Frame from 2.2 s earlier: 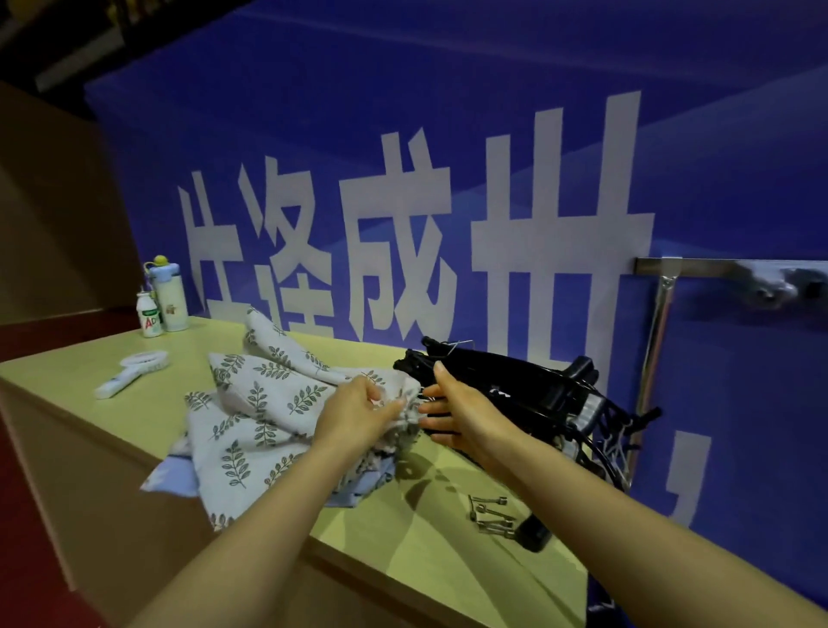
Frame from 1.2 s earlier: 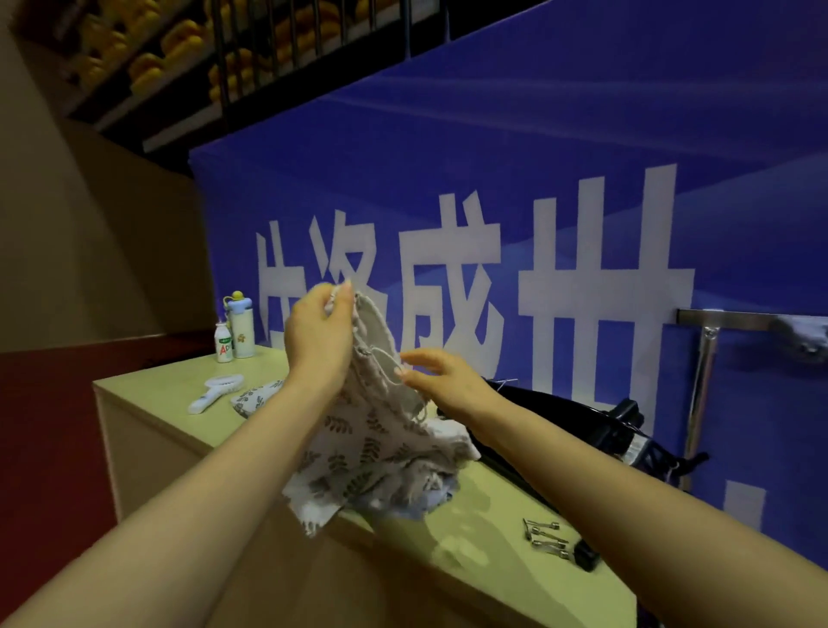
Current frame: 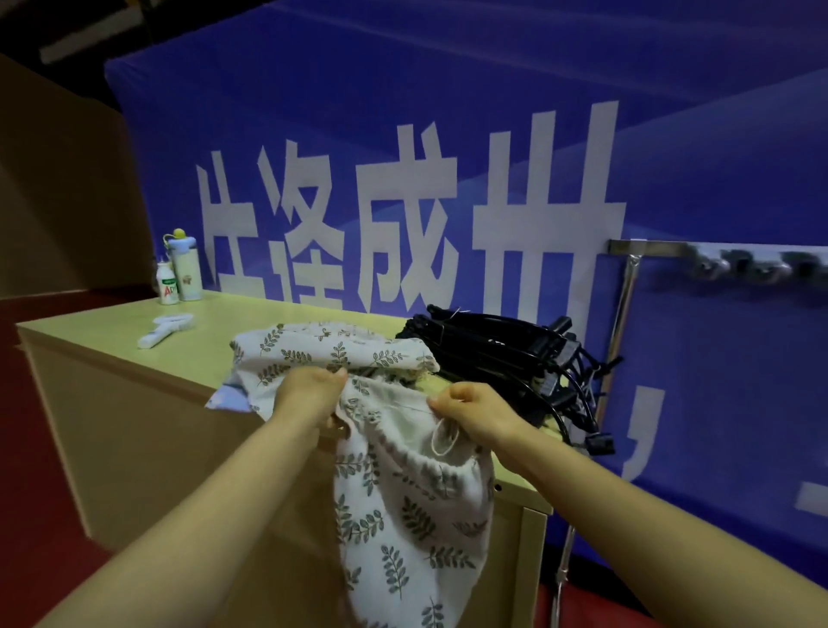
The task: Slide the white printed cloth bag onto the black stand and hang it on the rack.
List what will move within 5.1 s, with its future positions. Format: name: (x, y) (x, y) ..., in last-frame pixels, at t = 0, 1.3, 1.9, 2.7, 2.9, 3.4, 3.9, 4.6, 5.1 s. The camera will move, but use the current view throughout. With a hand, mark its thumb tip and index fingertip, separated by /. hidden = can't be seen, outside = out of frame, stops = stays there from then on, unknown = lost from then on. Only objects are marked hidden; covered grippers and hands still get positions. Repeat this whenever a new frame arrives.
white leaf-print drawstring bag: (411, 505) (410, 500) (405, 486) (391, 471) (392, 467) (393, 459) (390, 454) (342, 439) (299, 454)
black T-handled stand (hand pump): (485, 378) (485, 378) (485, 378) (485, 378) (477, 377) (478, 377) (480, 340) (473, 311) (456, 328)
small metal pin: hidden (489, 413) (439, 373) hidden hidden hidden hidden hidden hidden
left hand: (342, 369)/(339, 393) (398, 378)/(397, 388) (390, 370)/(400, 375) (375, 350)/(388, 356) (377, 348)/(386, 352) (380, 345)/(392, 355) (375, 338)/(388, 348) (307, 306)/(318, 315) (305, 312)/(306, 341)
right hand: (427, 396)/(437, 416) (513, 402)/(503, 405) (442, 378)/(441, 386) (456, 351)/(464, 344) (475, 382)/(487, 362) (486, 389)/(496, 380) (495, 354)/(507, 341) (524, 331)/(519, 297) (515, 329)/(497, 294)

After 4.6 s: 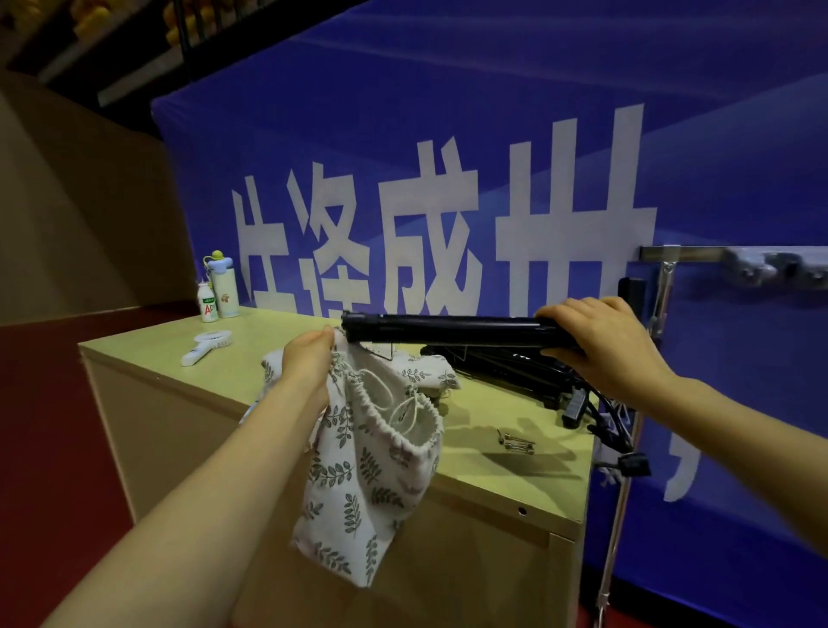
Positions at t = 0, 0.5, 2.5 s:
white leaf-print drawstring bag: (365, 460) (324, 474) (472, 491)
black T-handled stand (hand pump): (492, 331) (474, 350) (410, 372)
left hand: (331, 330)/(340, 338) (328, 335)/(330, 363) (382, 356)/(381, 351)
right hand: (545, 351)/(539, 316) (536, 349)/(516, 314) (442, 339)/(435, 344)

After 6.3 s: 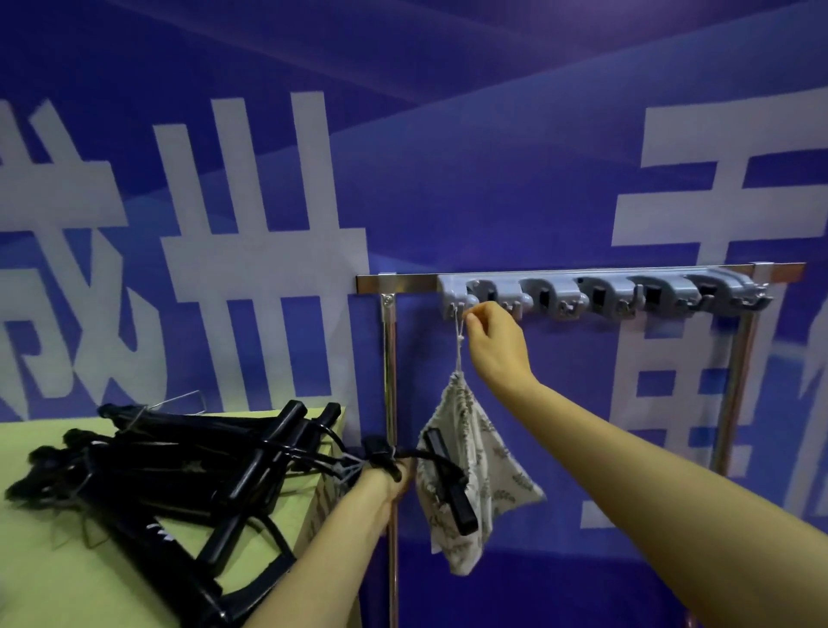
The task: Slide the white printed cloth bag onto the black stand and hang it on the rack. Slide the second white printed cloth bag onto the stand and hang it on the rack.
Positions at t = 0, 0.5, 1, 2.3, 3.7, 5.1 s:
white leaf-print drawstring bag: (472, 473) (443, 513) stops
right hand: (474, 312)/(466, 321) (281, 336)/(288, 375) outside outside outside outside

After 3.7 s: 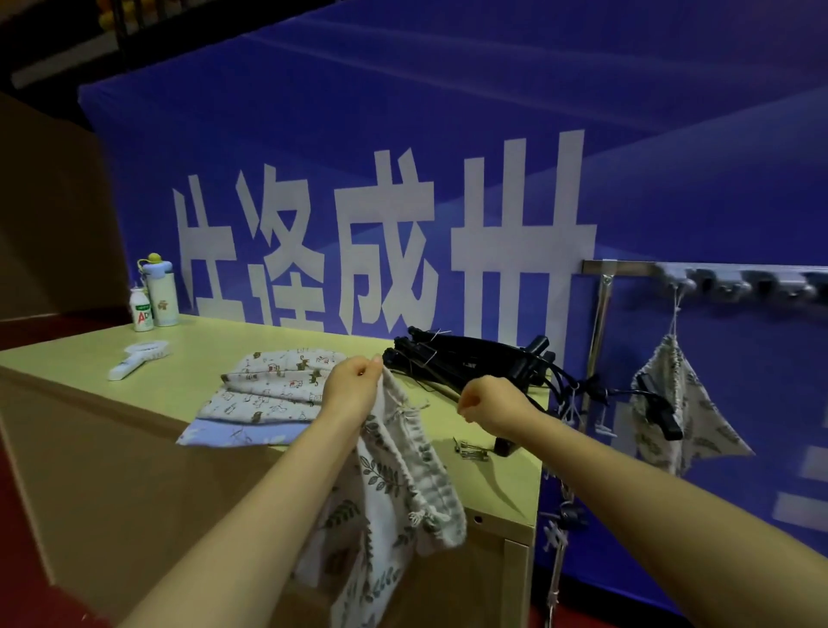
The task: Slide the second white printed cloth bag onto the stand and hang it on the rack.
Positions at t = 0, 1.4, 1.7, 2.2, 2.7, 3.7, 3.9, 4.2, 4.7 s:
white leaf-print drawstring bag: (386, 499) (392, 511) (377, 516) (384, 502) (381, 508) (305, 495) (292, 488) (297, 480) (323, 470)
black T-handled stand (hand pump): (453, 386) (453, 386) (453, 386) (453, 386) (459, 384) (418, 355) (407, 380) (380, 381) (379, 341)
left hand: (376, 353)/(367, 381) (386, 362)/(376, 387) (374, 361)/(368, 390) (371, 351)/(360, 376) (368, 352)/(366, 375) (279, 347)/(287, 368) (282, 339)/(279, 365) (340, 331)/(329, 356) (336, 314)/(336, 344)
right hand: (464, 407)/(457, 410) (416, 388)/(408, 395) (395, 434)/(392, 449) (439, 370)/(446, 364) (463, 399)/(472, 391) (448, 368)/(439, 336) (451, 389)/(432, 355) (417, 359)/(397, 344) (380, 333)/(374, 328)

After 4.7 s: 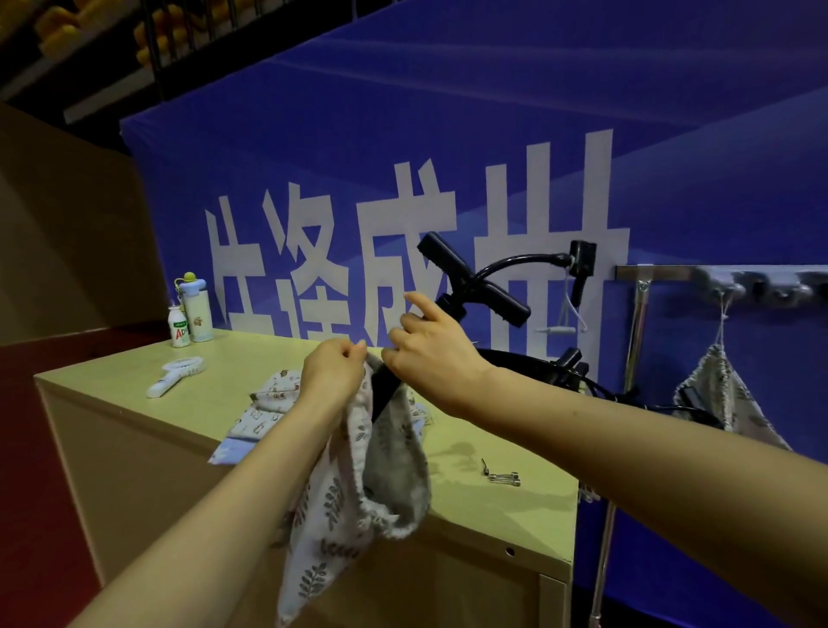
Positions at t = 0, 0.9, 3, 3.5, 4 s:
white leaf-print drawstring bag: (352, 486) (395, 502) outside (805, 395) (786, 405)
black T-handled stand (hand pump): (696, 412) (696, 412) (777, 399) (766, 418) (758, 428)
black T-handled stand (hand pump): (401, 363) (360, 347) outside (803, 418) (786, 435)
left hand: (358, 336)/(359, 368) (324, 369)/(339, 378) (699, 358)/(718, 375) (740, 351)/(759, 370) (748, 359)/(765, 376)
right hand: (402, 356)/(396, 350) (374, 381)/(396, 402) outside/(823, 291) (785, 278)/(791, 295) (796, 288)/(801, 299)

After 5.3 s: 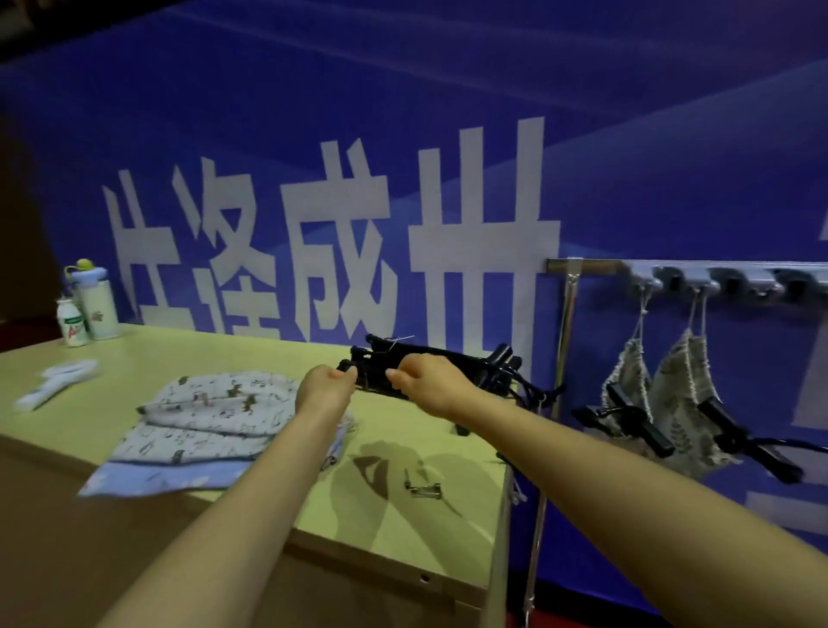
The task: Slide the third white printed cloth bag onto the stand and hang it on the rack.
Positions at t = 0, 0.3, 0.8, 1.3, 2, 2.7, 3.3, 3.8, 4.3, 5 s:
white animal-print drawstring bag: (213, 417) (213, 417) (217, 417) (253, 412) (199, 503) (323, 576) (317, 573) (302, 563) (269, 565) (314, 502)
small metal pin: hidden hidden hidden hidden hidden hidden (401, 478) (326, 432) hidden hidden
left hand: (352, 363)/(354, 387) (325, 391)/(312, 405) (327, 416)/(311, 411) (217, 336)/(227, 341) (173, 361)/(155, 393) (306, 418)/(285, 450) (299, 411)/(287, 444) (285, 417)/(281, 445) (274, 394)/(269, 428) (319, 375)/(312, 396)
right hand: (387, 368)/(403, 391) (349, 402)/(365, 420) (350, 419)/(355, 423) (293, 381)/(317, 350) (250, 417)/(258, 447) (432, 468)/(428, 465) (397, 467)/(416, 472) (327, 421)/(328, 438) (297, 446)/(306, 459) (434, 361)/(445, 357)

